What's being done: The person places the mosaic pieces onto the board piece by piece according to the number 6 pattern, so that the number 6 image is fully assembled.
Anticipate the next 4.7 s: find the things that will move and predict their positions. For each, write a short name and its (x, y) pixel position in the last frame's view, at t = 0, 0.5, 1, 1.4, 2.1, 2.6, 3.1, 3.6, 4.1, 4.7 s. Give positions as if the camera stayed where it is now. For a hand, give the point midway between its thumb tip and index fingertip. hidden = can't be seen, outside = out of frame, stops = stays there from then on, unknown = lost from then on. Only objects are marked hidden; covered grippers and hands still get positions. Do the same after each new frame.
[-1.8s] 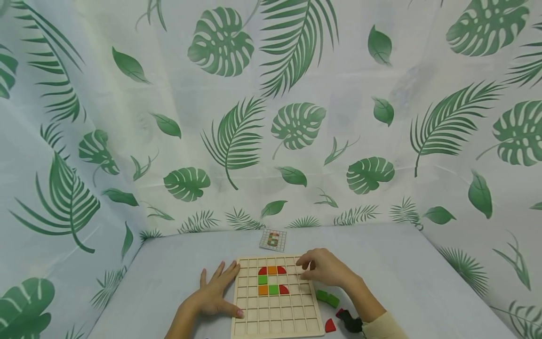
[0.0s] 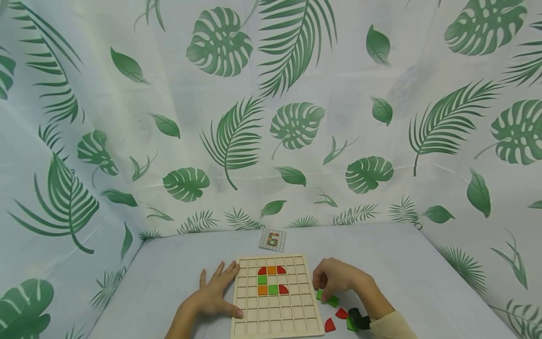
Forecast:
green square mosaic tile: (321, 295) (319, 289) (319, 284) (319, 283) (308, 268) (293, 271) (277, 279) (267, 289) (265, 297) (264, 302)
right hand: (328, 295) (327, 290) (327, 288) (326, 285) (312, 270) (299, 273) (284, 282) (276, 290) (273, 298) (273, 303)

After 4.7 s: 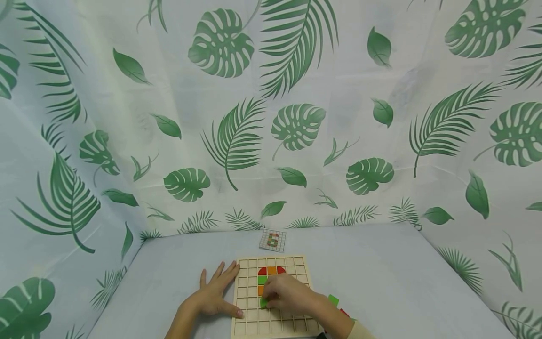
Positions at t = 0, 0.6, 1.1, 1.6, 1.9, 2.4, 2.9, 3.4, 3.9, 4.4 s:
right hand: (273, 304) (273, 303) (273, 305) (274, 295) (286, 280) (304, 271) (318, 273) (328, 282) (338, 297) (339, 299)

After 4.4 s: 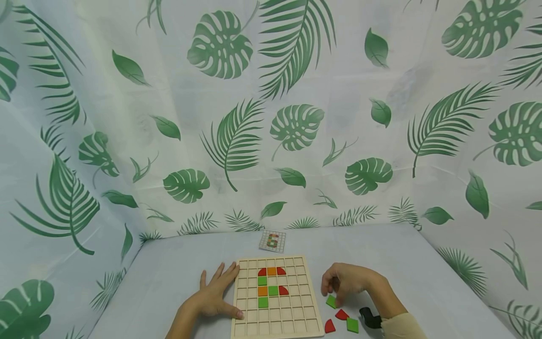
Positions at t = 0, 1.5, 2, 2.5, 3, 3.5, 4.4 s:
green square mosaic tile: (332, 301) (322, 284) (313, 272) (301, 274) (291, 283) (286, 290) (284, 301)
right hand: (339, 300) (329, 285) (318, 272) (305, 274) (297, 284) (293, 292) (291, 303)

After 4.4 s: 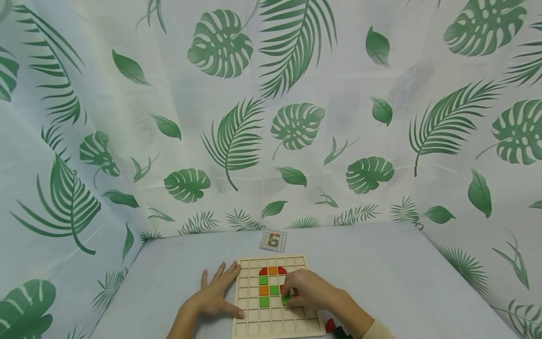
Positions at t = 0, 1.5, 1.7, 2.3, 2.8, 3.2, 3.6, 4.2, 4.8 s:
right hand: (292, 302) (293, 303) (296, 294) (321, 282) (328, 286) (332, 304) (333, 314) (337, 321) (338, 321)

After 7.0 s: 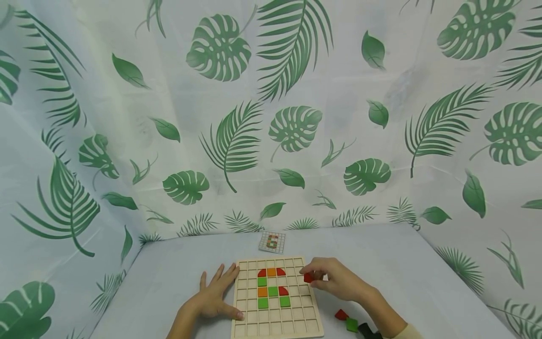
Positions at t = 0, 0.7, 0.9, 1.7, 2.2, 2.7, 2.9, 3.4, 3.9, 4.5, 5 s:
red quarter-circle mosaic tile: (308, 278) (285, 282) (278, 285) (264, 301) (264, 309) (265, 314) stops
right hand: (313, 279) (291, 282) (285, 284) (270, 298) (268, 306) (268, 311) (268, 311) (268, 314) (268, 317) (270, 317) (280, 292)

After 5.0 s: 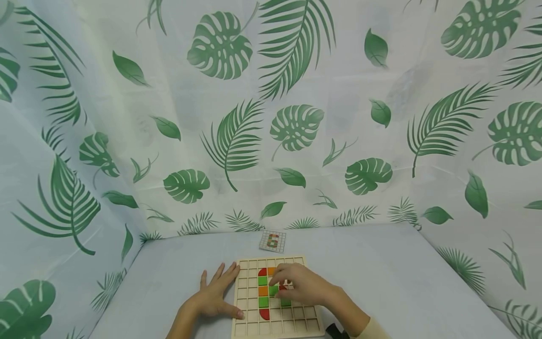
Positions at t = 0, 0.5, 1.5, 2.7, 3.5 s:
green square mosaic tile: (353, 321) (353, 321) (353, 321) (350, 320) (348, 310)
right hand: (280, 291) (292, 281) (332, 285) (357, 315) (353, 310)

